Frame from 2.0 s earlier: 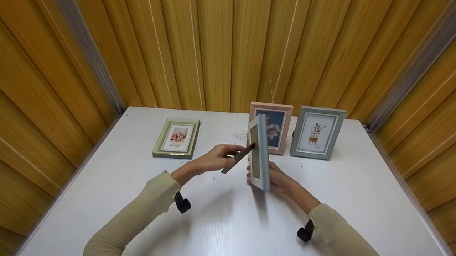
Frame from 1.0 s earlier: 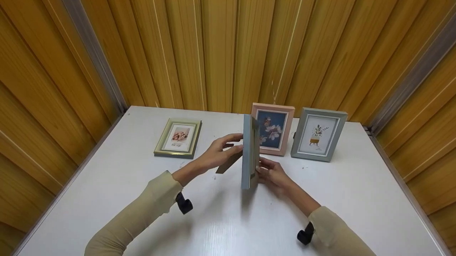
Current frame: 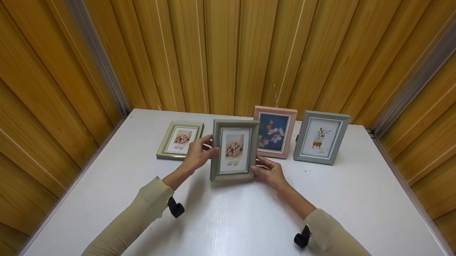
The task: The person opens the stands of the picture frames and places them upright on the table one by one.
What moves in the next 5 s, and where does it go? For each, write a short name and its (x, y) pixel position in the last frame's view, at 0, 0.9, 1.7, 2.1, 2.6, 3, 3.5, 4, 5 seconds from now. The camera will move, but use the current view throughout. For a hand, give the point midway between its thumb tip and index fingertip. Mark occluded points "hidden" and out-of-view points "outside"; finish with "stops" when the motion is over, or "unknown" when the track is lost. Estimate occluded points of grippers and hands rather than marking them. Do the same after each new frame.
silver picture frame: (234, 150) (228, 129) (233, 122) stops
left hand: (222, 145) (209, 131) (212, 124) (212, 125) (210, 128) (185, 135) (169, 141) (171, 142) (167, 155)
right hand: (258, 164) (248, 153) (247, 151) (247, 152) (248, 155) (230, 164) (205, 164) (197, 164) (207, 161)

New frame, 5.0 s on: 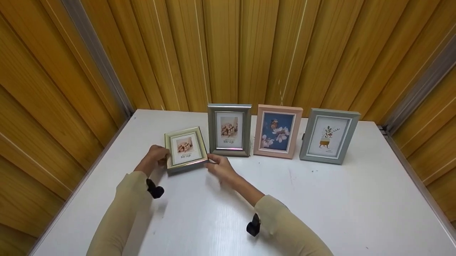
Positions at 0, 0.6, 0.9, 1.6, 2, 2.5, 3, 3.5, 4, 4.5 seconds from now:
pale gold-green picture frame: (186, 149) (183, 151) (184, 155) (204, 157) (223, 155) (242, 157) (248, 157) (253, 159) (260, 157) (266, 160)
left hand: (169, 157) (169, 159) (172, 162) (191, 162) (209, 160) (224, 162) (232, 161) (243, 161) (259, 166) (266, 172)
right hand: (209, 162) (214, 160) (215, 163) (233, 169) (252, 165) (267, 170) (270, 168) (268, 168) (264, 171) (263, 175)

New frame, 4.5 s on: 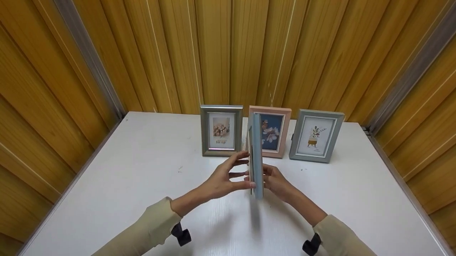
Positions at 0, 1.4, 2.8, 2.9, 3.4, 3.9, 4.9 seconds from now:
pale gold-green picture frame: (256, 156) (259, 158) (245, 159) (245, 158) (235, 158) (222, 158) (173, 145)
left hand: (257, 168) (248, 169) (235, 152) (232, 151) (220, 151) (205, 152) (154, 141)
right hand: (254, 174) (257, 178) (266, 171) (266, 171) (259, 173) (247, 173) (203, 161)

